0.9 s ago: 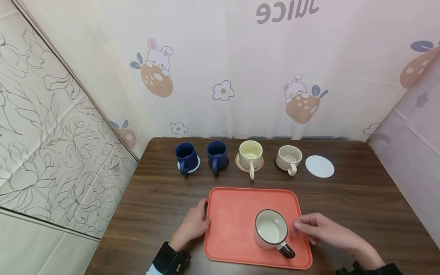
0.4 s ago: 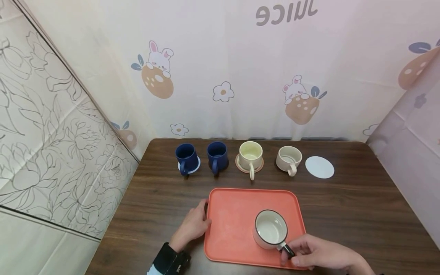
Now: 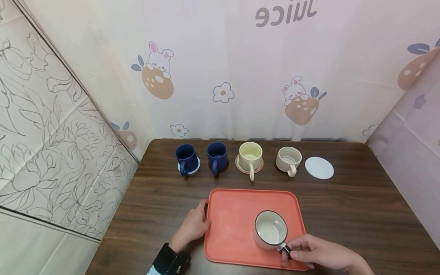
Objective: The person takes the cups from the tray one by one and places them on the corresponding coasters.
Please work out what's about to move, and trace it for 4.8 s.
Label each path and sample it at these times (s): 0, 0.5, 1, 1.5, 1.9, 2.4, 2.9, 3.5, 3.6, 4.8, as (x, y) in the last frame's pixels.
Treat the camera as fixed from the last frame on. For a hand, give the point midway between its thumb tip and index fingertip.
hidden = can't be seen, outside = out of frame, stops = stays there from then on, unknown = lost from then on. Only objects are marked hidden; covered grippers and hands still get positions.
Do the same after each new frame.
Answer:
white mug with black rim and handle: (271, 231) (270, 230) (270, 229) (271, 228) (271, 229) (270, 223) (274, 213) (290, 197) (293, 195) (318, 176)
right hand: (297, 260) (297, 256) (297, 254) (298, 255) (297, 255) (294, 247) (294, 238) (308, 221) (310, 219) (331, 196)

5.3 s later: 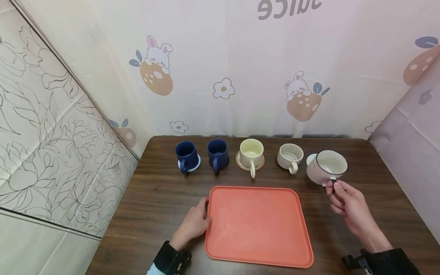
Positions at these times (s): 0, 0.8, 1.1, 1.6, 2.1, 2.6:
white mug with black rim and handle: (327, 168) (327, 160) stops
right hand: (339, 187) (340, 175) (338, 172) stops

